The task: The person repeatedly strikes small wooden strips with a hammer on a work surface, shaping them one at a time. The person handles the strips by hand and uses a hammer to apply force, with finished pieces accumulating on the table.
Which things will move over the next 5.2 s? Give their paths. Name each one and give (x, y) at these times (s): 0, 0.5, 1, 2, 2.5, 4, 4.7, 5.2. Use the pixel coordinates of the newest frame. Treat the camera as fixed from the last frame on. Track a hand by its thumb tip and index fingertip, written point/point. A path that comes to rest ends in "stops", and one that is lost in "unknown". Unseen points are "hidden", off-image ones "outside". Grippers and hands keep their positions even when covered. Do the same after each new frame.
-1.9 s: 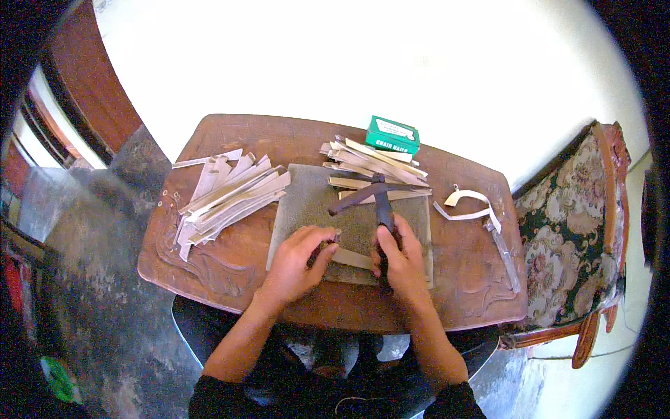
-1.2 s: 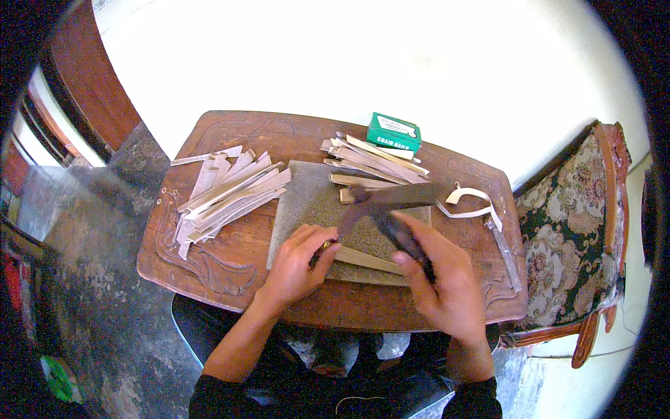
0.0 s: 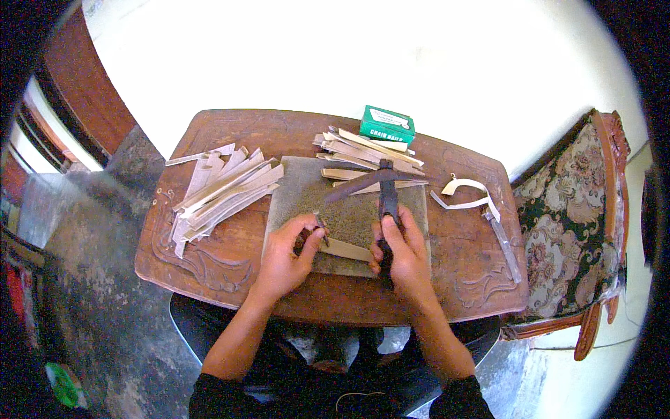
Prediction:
hammer with dark handle: (388, 195) (375, 203) (373, 202) (383, 204) (394, 194) (377, 203) (375, 203) (403, 197)
small metal punch: (321, 226) (323, 229) (329, 231) (333, 236) (335, 233) (327, 233) (352, 238) (340, 237)
left hand: (321, 234)/(316, 228) (322, 233)/(318, 228) (325, 239)/(327, 227) (331, 244)/(332, 231) (333, 245)/(333, 229) (323, 234)/(324, 232) (342, 250)/(345, 234) (339, 247)/(338, 234)
right hand: (385, 215)/(378, 215) (371, 225)/(367, 224) (369, 224)/(366, 218) (400, 249)/(400, 202) (406, 245)/(410, 195) (376, 223)/(371, 213) (374, 224)/(371, 215) (412, 238)/(416, 204)

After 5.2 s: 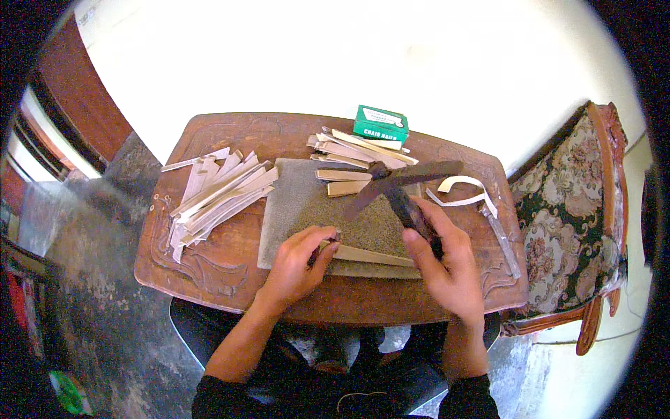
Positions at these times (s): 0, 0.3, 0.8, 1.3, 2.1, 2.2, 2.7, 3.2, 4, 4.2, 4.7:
hammer with dark handle: (397, 196) (392, 201) (379, 210) (378, 214) (371, 203) (372, 203) (371, 204) (370, 202) (405, 215) stops
left hand: (335, 248)/(334, 235) (337, 248)/(334, 235) (336, 248)/(334, 239) (335, 249)/(336, 235) (325, 236)/(323, 231) (327, 237)/(325, 231) (329, 239)/(326, 233) (335, 246)/(333, 233) (342, 253)/(342, 236) stops
right hand: (407, 236)/(411, 202) (406, 247)/(409, 203) (397, 255)/(399, 210) (395, 256)/(396, 217) (371, 223)/(366, 215) (369, 224)/(365, 216) (369, 224)/(365, 218) (368, 224)/(365, 215) (417, 257)/(426, 217) (416, 261)/(426, 221) (410, 257)/(417, 215)

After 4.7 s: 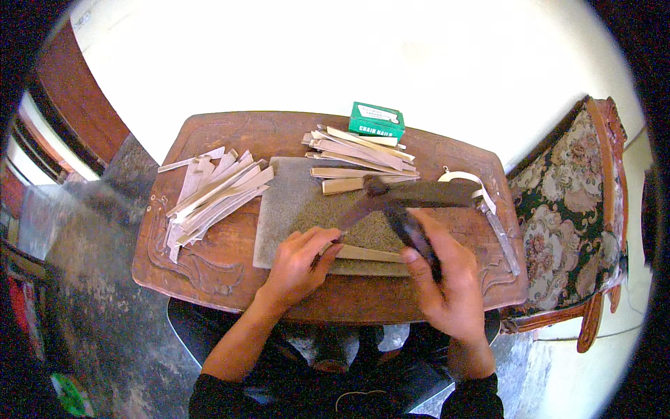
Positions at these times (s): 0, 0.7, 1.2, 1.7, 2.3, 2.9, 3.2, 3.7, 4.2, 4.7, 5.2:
hammer with dark handle: (395, 208) (383, 207) (378, 196) (376, 197) (376, 197) (411, 203) (400, 207) (395, 212) (412, 206) (410, 193) (385, 198)
left hand: (338, 248)/(338, 236) (337, 248)/(336, 234) (327, 240)/(320, 236) (331, 242)/(328, 234) (344, 251)/(344, 233) (342, 252)/(345, 233) (344, 251)/(345, 235) (344, 248)/(347, 234) (345, 248)/(348, 233) (343, 248)/(343, 236) (336, 242)/(337, 233)
right hand: (404, 254)/(410, 211) (398, 249)/(400, 207) (375, 218)/(371, 210) (374, 218)/(370, 209) (374, 218)/(370, 206) (420, 244)/(423, 208) (416, 249)/(416, 209) (413, 251)/(415, 211) (418, 247)/(423, 207) (408, 224)/(408, 206) (383, 217)/(377, 208)

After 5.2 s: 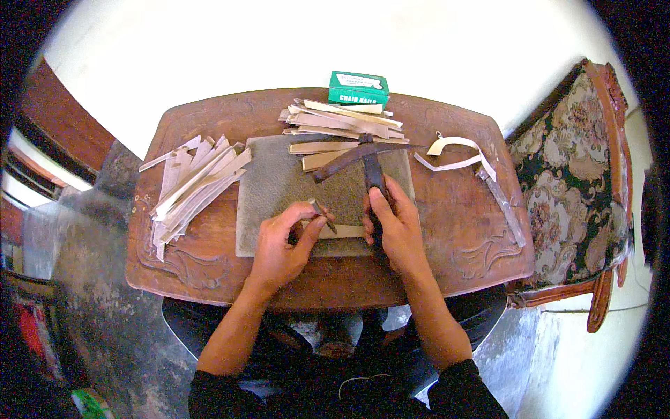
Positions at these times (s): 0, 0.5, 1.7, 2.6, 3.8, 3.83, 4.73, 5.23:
hammer with dark handle: (373, 170) (371, 171) (405, 176) (396, 168) (379, 163) (379, 163) (433, 187) (422, 189)
small metal punch: (323, 216) (328, 216) (343, 212) (340, 217) (337, 219) (338, 219) (348, 220) (350, 215)
left hand: (321, 222)/(321, 212) (326, 223)/(324, 216) (338, 229)/(340, 212) (338, 230)/(336, 213) (336, 225)/(330, 214) (337, 226)/(331, 214) (346, 231)/(346, 218) (347, 229)/(348, 213)
right hand: (371, 190)/(365, 181) (368, 193)/(364, 181) (424, 225)/(423, 175) (408, 214)/(413, 180) (377, 183)/(370, 180) (377, 183)/(370, 181) (429, 233)/(436, 188) (430, 239)/(437, 194)

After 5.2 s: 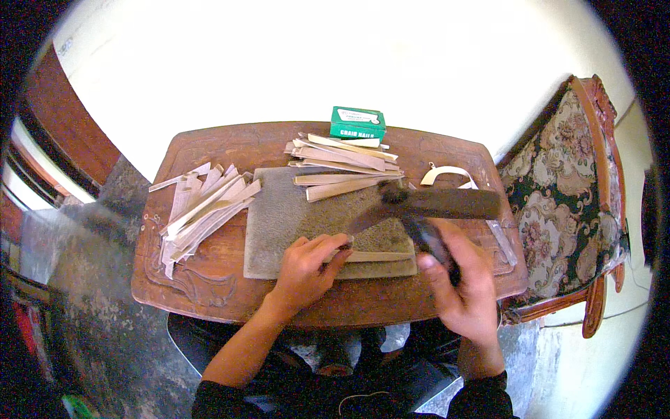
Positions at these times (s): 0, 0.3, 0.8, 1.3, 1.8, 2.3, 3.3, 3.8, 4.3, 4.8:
hammer with dark handle: (411, 217) (409, 212) (389, 212) (384, 198) (379, 197) (379, 198) (419, 201) (422, 209) (418, 212) (423, 213)
right hand: (419, 260)/(425, 221) (417, 258)/(425, 218) (406, 250)/(409, 216) (381, 216)/(376, 213) (377, 216)/(374, 208) (377, 219)/(373, 211) (424, 240)/(428, 210) (432, 255)/(439, 216) stops

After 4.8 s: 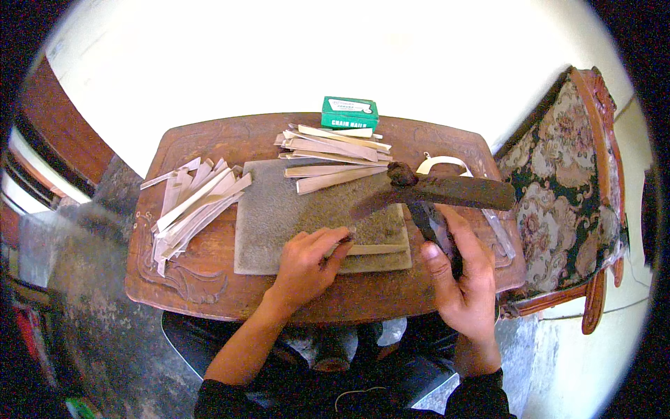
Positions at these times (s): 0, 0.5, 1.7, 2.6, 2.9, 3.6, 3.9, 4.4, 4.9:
hammer with dark handle: (418, 204) (386, 194) (385, 194) (436, 201) (426, 200) (410, 213) (406, 211) (408, 191) (388, 196)
right hand: (422, 250)/(430, 210) (387, 213)/(382, 207) (385, 216)/(380, 210) (443, 247)/(449, 204) (437, 246)/(441, 204) (424, 252)/(429, 211) (422, 252)/(426, 211) (404, 220)/(403, 204) (387, 216)/(383, 210)

